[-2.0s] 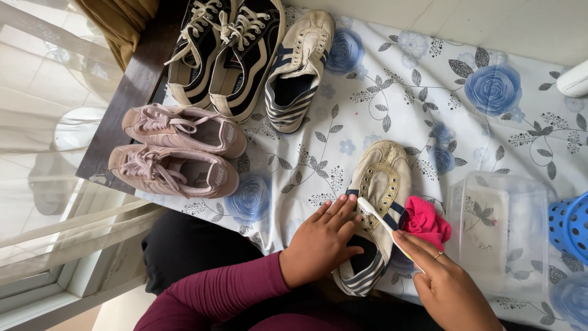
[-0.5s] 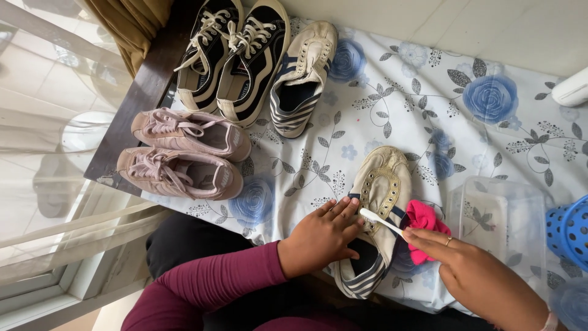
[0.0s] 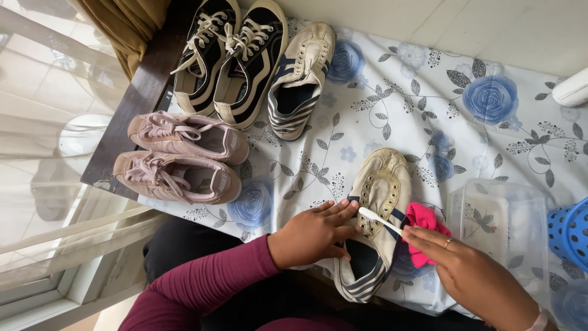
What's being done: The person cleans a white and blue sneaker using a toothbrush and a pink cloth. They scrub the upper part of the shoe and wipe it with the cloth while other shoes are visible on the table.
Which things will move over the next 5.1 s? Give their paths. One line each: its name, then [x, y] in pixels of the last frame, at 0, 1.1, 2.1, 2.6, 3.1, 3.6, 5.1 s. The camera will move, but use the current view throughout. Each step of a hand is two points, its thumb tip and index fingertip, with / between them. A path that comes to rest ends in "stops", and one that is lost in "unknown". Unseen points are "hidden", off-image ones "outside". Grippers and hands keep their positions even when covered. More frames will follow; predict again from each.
right hand: [438, 264]/[404, 234] [445, 264]/[407, 234] [428, 262]/[401, 232] [433, 258]/[398, 224] [438, 265]/[403, 233] [440, 260]/[403, 227] [453, 276]/[403, 244]

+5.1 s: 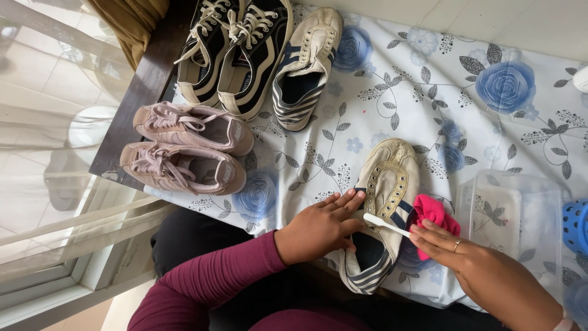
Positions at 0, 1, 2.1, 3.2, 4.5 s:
right hand: [462, 269]/[410, 236] [457, 260]/[407, 234] [466, 262]/[413, 237] [467, 266]/[411, 241] [459, 256]/[411, 226]

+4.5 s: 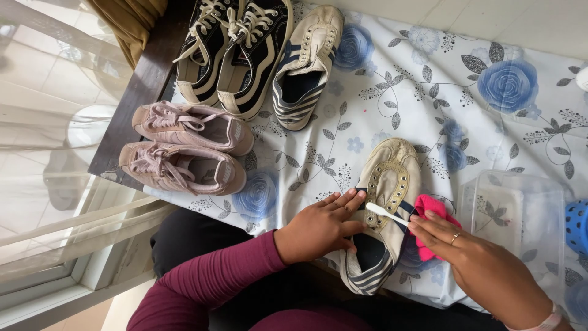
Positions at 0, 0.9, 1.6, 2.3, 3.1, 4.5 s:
white toothbrush: [397, 219] [397, 228] [398, 223] [395, 217] [399, 203] [396, 211]
right hand: [461, 256]/[413, 226] [475, 263]/[409, 234] [466, 262]/[412, 232] [467, 252]/[409, 223] [441, 245]/[416, 213] [438, 258]/[408, 216]

